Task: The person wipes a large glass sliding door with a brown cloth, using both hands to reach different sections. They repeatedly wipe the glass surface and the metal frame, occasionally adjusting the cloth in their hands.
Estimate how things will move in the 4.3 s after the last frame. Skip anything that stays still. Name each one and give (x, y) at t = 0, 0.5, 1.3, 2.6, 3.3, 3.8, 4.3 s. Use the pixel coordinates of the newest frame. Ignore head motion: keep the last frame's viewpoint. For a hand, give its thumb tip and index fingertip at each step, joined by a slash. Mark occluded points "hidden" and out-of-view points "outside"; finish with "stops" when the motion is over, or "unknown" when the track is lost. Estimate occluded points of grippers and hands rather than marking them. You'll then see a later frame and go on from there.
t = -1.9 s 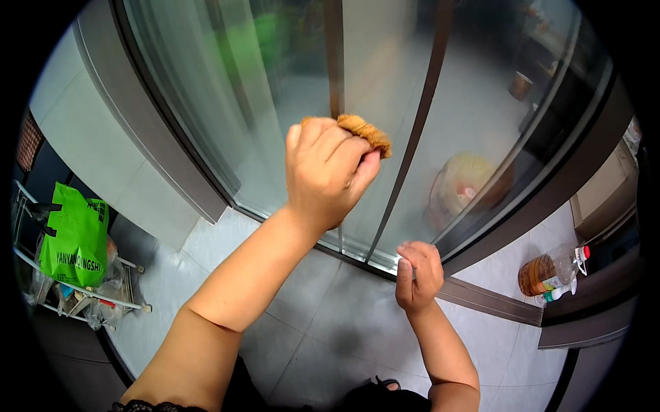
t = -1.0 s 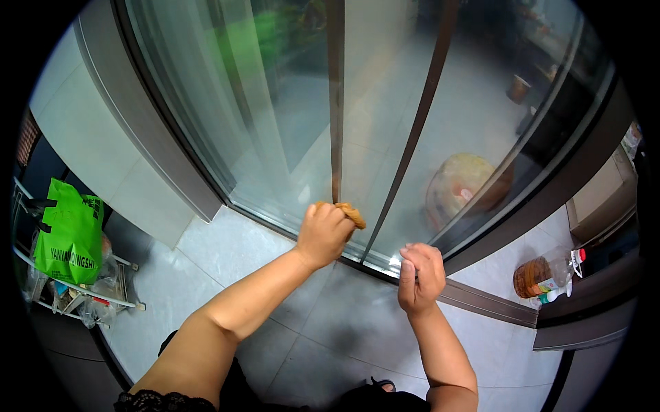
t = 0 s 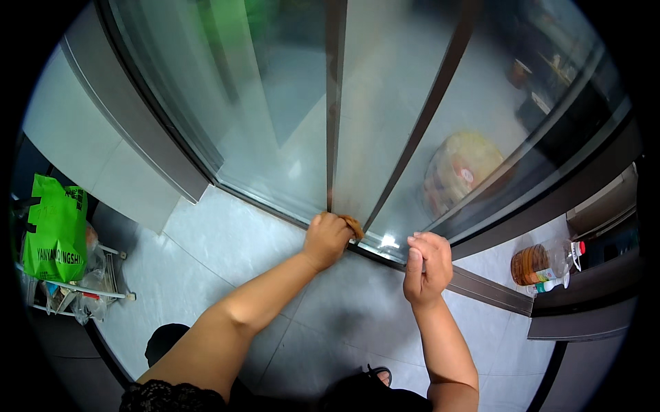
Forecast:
brown cloth: (345, 226) (340, 217) (331, 246) (304, 247) (313, 260) (419, 44) (394, 234)
left hand: (354, 233)/(357, 229) (349, 225)/(345, 225) (300, 218)/(327, 213) (300, 232)/(326, 214) (315, 233)/(347, 230) (295, 195)/(322, 200) (271, 192)/(279, 190)
right hand: (412, 246)/(413, 239) (396, 239)/(397, 235) (366, 244)/(365, 243) (325, 269)/(333, 229) (323, 269)/(317, 235) (367, 128)/(404, 65) (404, 238)/(397, 223)

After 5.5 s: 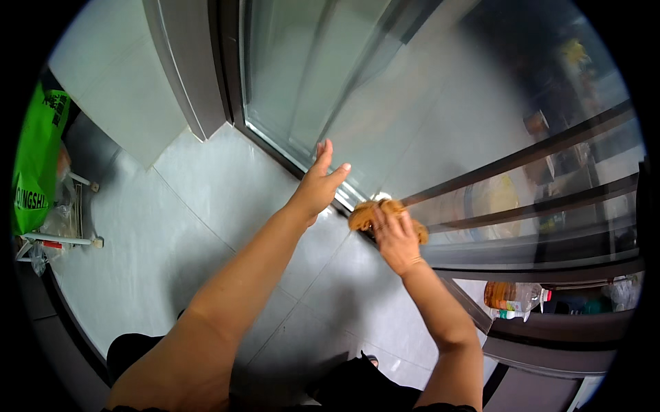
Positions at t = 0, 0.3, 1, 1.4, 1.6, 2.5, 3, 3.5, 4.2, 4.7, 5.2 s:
brown cloth: (386, 219) (389, 203) (384, 199) (388, 204) (400, 215) (387, 207) (400, 231) (408, 169) (353, 201) (349, 202) (346, 176)
left hand: (344, 164)/(323, 144) (349, 174)/(323, 145) (346, 181)/(325, 146) unknown
right hand: (382, 234)/(380, 214) (382, 221)/(384, 201) (380, 218)/(379, 196) (385, 223)/(386, 199) (390, 228)/(390, 205) (378, 217)/(378, 199) (398, 240)/(393, 225) (394, 176)/(396, 164) (344, 216)/(344, 203) (338, 218)/(338, 202) (334, 193)/(337, 179)

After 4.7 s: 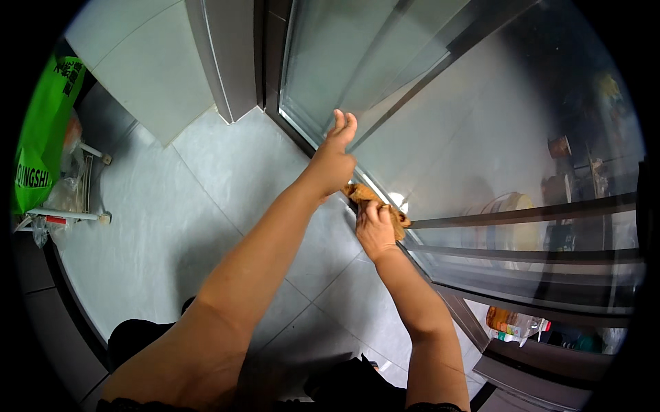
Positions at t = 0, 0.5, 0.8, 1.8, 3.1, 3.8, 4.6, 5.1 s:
brown cloth: (377, 208) (382, 184) (383, 202) (404, 191) (566, 224) (611, 216) hidden hidden
right hand: (364, 223)/(366, 206) (368, 200)/(373, 185) (374, 211)/(376, 195) (395, 204)/(399, 186) (561, 228)/(572, 209) (607, 223)/(626, 202) unknown

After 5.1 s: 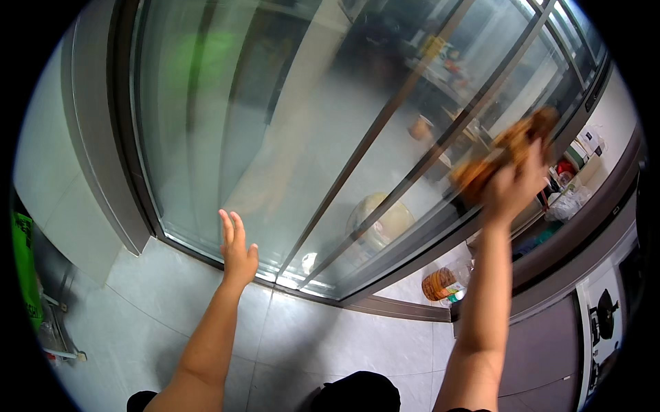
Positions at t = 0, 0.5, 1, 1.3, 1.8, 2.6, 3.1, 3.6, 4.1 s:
brown cloth: (505, 152) (312, 241) (325, 278) (293, 286) (288, 286) (295, 292) (287, 289) (296, 283) (307, 286)
left hand: (249, 245)/(232, 210) (247, 243)/(235, 209) (241, 248)/(238, 212) (241, 246)/(240, 210) (241, 246)/(235, 208) (242, 248)/(236, 209) (243, 247)/(238, 209) (263, 286)/(259, 254) (274, 286)/(269, 254)
right hand: (510, 158)/(524, 136) (311, 257)/(309, 244) (323, 294)/(316, 281) (297, 302)/(294, 292) (292, 303)/(285, 291) (293, 306)/(287, 294) (289, 303)/(284, 290) (301, 299)/(295, 285) (304, 298)/(301, 287)

